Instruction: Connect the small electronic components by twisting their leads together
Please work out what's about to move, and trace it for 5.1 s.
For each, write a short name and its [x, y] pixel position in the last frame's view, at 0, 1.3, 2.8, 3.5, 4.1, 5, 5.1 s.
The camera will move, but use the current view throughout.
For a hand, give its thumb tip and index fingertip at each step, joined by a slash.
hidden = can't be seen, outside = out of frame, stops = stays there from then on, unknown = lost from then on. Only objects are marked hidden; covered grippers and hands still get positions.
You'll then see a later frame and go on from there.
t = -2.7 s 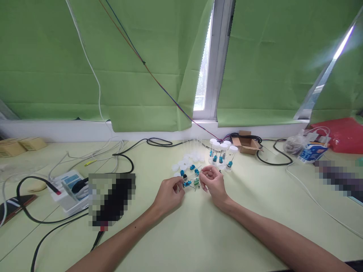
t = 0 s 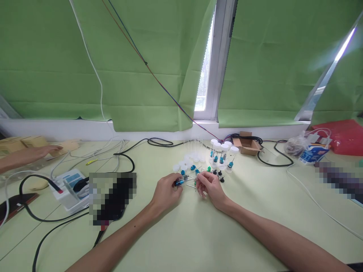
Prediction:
blue component assembly with wire leads: [180, 183] [180, 185] [180, 180] [179, 180] [198, 183] stops
left hand: [177, 187]/[183, 183] [181, 188]/[184, 184] [186, 181]/[184, 180] [186, 181]/[184, 180] [192, 193]/[195, 181] [174, 174]/[177, 174] [173, 174]/[176, 175]
right hand: [198, 175]/[199, 183] [199, 174]/[199, 184] [198, 181]/[193, 174] [196, 179]/[193, 177] [195, 183]/[195, 177] [192, 185]/[193, 183] [192, 185]/[192, 183]

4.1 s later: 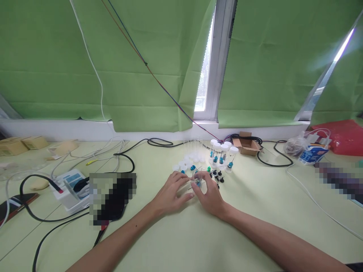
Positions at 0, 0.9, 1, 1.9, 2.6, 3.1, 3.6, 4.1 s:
left hand: [191, 193]/[194, 181] [174, 174]/[177, 174] [173, 174]/[176, 175] [178, 175]/[180, 167] [179, 177]/[182, 167] [180, 176]/[181, 168] [180, 174]/[179, 170] [180, 174]/[180, 171]
right hand: [195, 183]/[195, 177] [192, 185]/[192, 183] [192, 185]/[192, 183] [189, 187]/[189, 180] [190, 187]/[190, 179] [190, 187]/[190, 181] [190, 188]/[190, 183] [190, 189]/[190, 184]

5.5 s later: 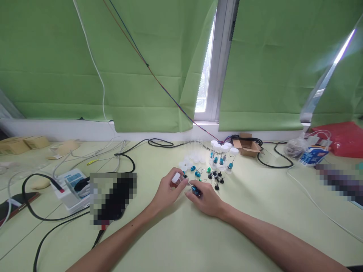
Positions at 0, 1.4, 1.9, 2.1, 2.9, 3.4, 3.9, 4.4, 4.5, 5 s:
blue component assembly with wire leads: [195, 190] [194, 193] [193, 193] [193, 193] [195, 190] [195, 190] [195, 190] [195, 190] [195, 189] [189, 183]
left hand: [187, 179]/[185, 177] [182, 178]/[177, 187] [182, 178]/[177, 187] [182, 179]/[177, 187] [186, 178]/[184, 180] [186, 178]/[183, 183] [186, 179]/[181, 184] [188, 180]/[185, 182] [190, 182]/[188, 182] [186, 177]/[183, 178]
right hand: [188, 194]/[187, 189] [186, 198]/[185, 188] [186, 199]/[185, 189] [186, 199]/[185, 189] [188, 193]/[188, 184] [189, 191]/[188, 183] [189, 191]/[187, 184] [187, 193]/[187, 184] [187, 193]/[188, 183] [190, 188]/[189, 181]

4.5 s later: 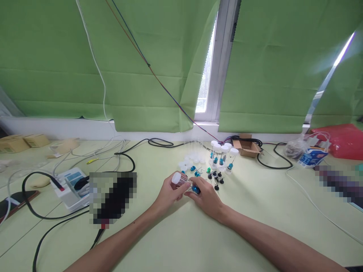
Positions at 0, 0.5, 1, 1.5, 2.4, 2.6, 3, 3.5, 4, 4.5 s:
blue component assembly with wire leads: [195, 189] [189, 183] [182, 187] [187, 186] [203, 155] [202, 156] [203, 160] [205, 159] stops
clear tube with white cap: [180, 180] [176, 175] [180, 180] [190, 180] [205, 148] [201, 150] [201, 153] [203, 153] stops
left hand: [190, 182]/[188, 182] [186, 177]/[183, 178] [186, 177]/[179, 181] [191, 187]/[190, 184] [189, 187]/[192, 184] [189, 188]/[192, 187] [189, 190]/[193, 189] [189, 191]/[193, 190] stops
right hand: [187, 192]/[187, 183] [190, 188]/[189, 181] [194, 183]/[191, 179] [197, 182]/[198, 167] [202, 147]/[204, 138] [200, 148]/[200, 139] [200, 152]/[199, 146] [202, 152]/[202, 146] [204, 151]/[205, 148] [205, 148]/[204, 141]

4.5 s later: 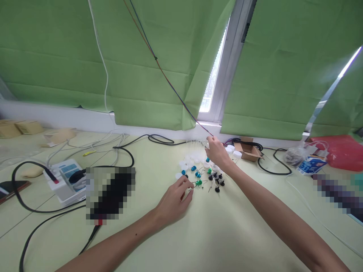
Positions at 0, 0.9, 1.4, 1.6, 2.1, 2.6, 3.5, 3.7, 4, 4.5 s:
clear tube with white cap: [207, 153] [206, 152] [206, 152] [206, 152] hidden hidden [214, 149] stops
clear open tube: hidden hidden hidden hidden hidden hidden [184, 167] [181, 169] [172, 166] [172, 165]
left hand: [191, 191]/[194, 192] [191, 191]/[194, 193] [191, 192]/[194, 193] [191, 192]/[194, 193] [191, 192]/[194, 193] [192, 189]/[193, 190] [190, 182]/[187, 174] [186, 180]/[184, 174] [177, 172]/[174, 167] [177, 171]/[174, 165]
right hand: [207, 148]/[207, 141] [209, 146]/[203, 143] [207, 147]/[202, 144] [206, 146]/[201, 143] [204, 146]/[198, 141] [202, 146]/[197, 143] [189, 165]/[182, 163] [188, 164]/[182, 162] [189, 159]/[187, 156] [189, 163]/[188, 160]

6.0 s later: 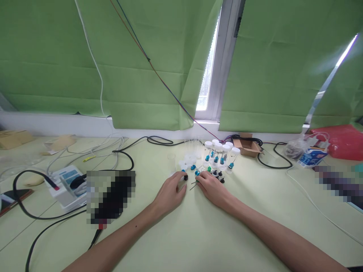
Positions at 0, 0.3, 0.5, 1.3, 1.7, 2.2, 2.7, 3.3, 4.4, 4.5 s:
left hand: [185, 185]/[189, 176] [186, 184]/[190, 181] [191, 188]/[191, 185] [190, 187]/[191, 183] stops
right hand: [200, 182]/[197, 185] [200, 181]/[197, 184] [197, 182]/[193, 183] [193, 182]/[192, 183] [203, 175]/[200, 177] [200, 184]/[198, 187] [202, 180]/[200, 185] [204, 184]/[204, 187] stops

